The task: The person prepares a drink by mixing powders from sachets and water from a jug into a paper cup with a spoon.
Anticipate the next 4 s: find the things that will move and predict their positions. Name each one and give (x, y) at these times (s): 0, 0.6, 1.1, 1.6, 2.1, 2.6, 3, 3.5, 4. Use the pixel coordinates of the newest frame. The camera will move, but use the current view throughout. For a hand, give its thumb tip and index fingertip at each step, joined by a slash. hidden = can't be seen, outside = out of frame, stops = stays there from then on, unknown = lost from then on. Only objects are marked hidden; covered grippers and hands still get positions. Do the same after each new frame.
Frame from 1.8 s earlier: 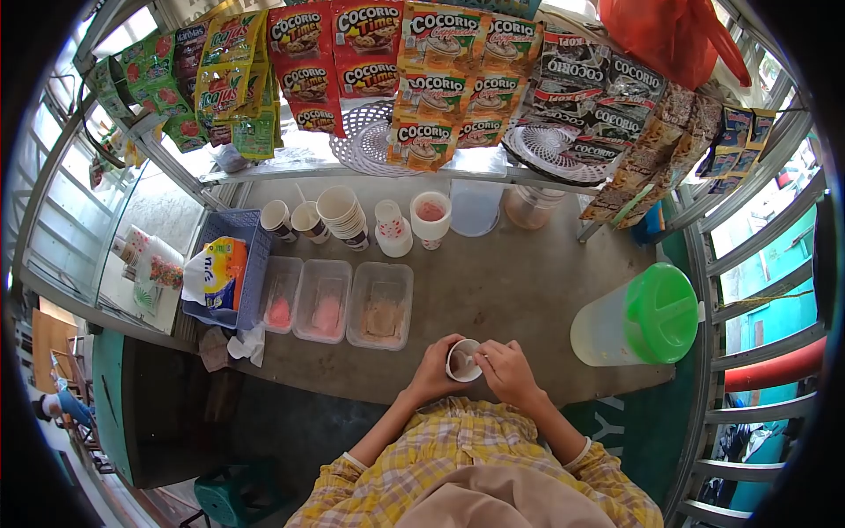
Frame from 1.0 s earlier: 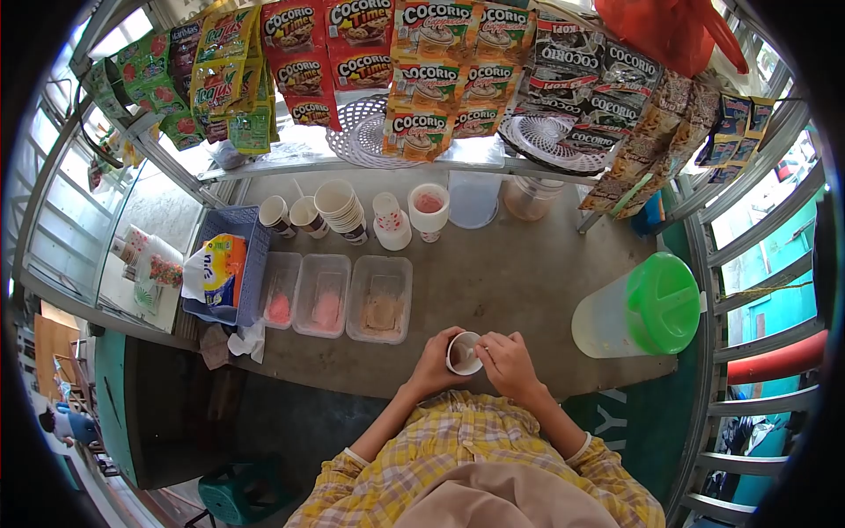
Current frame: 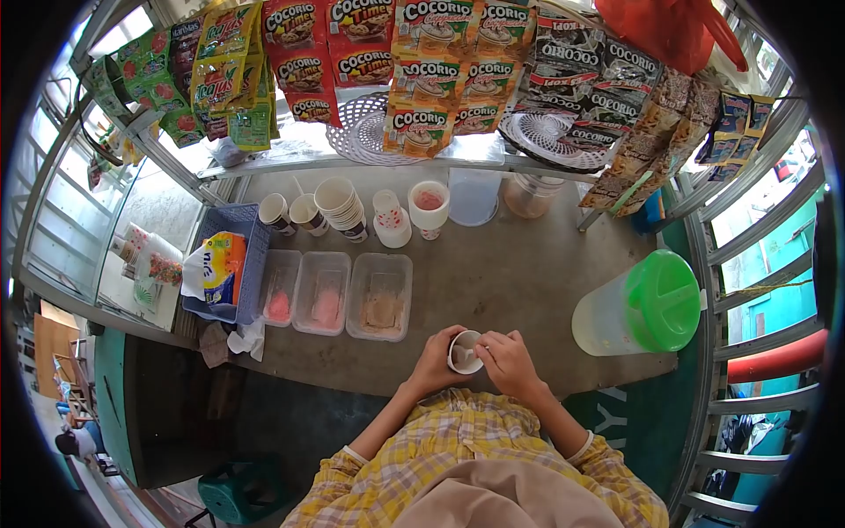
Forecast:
paper cup with brown drink mix: (466, 352) (463, 350) (460, 348) (455, 347) (461, 355) (444, 355) (448, 354) stops
white plastic spoon: (474, 351) (474, 350) (474, 338) (465, 341) (466, 351) (453, 351) (452, 358) (462, 350) (461, 351)
right hand: (479, 349)/(478, 349) (479, 348)/(478, 350) (489, 340)/(485, 341) (481, 350)/(476, 347) (476, 356)/(475, 355) (470, 364)/(464, 361) (471, 369)/(465, 366) (478, 357)/(474, 356) (476, 357)/(472, 356)

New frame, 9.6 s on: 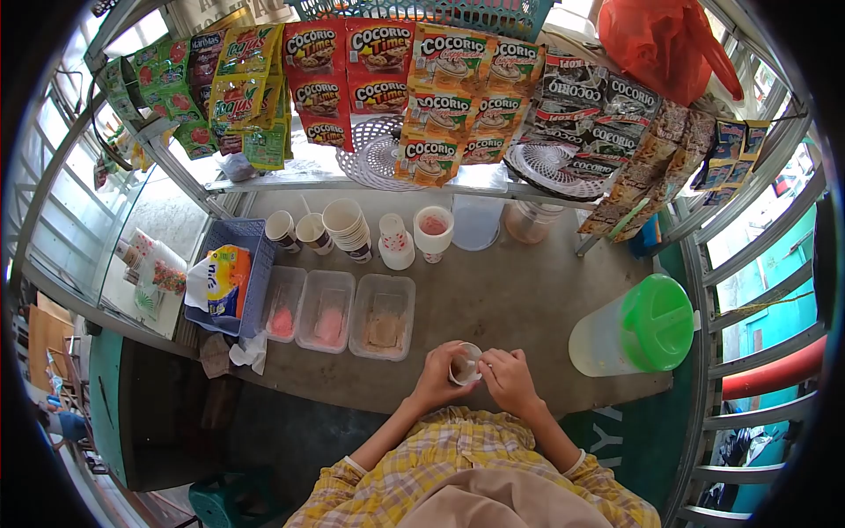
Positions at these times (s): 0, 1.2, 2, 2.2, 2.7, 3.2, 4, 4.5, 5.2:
white plastic spoon: (474, 366) (473, 368) (474, 368) (474, 367) (473, 365) (475, 363) (459, 377) (473, 369) (474, 366)

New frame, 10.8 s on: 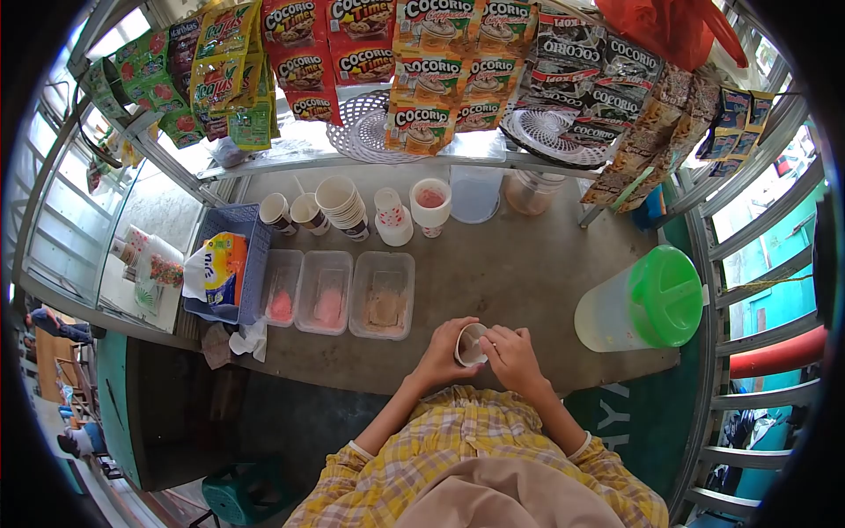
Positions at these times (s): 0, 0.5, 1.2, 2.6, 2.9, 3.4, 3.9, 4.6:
paper cup with brown drink mix: (471, 345) (471, 347) (471, 348) (464, 335) stops
white plastic spoon: (478, 342) (478, 347) (478, 350) (473, 333) stops
left hand: (479, 366)/(476, 320) (480, 366)/(474, 321) (481, 365)/(467, 324) (474, 353)/(466, 311) stops
right hand: (483, 343)/(483, 346) (484, 348)/(484, 350) (485, 355)/(487, 358) (479, 335)/(478, 339) (475, 328)/(474, 326) (479, 323)/(478, 327) (482, 325)/(479, 333) (484, 330)/(482, 334)

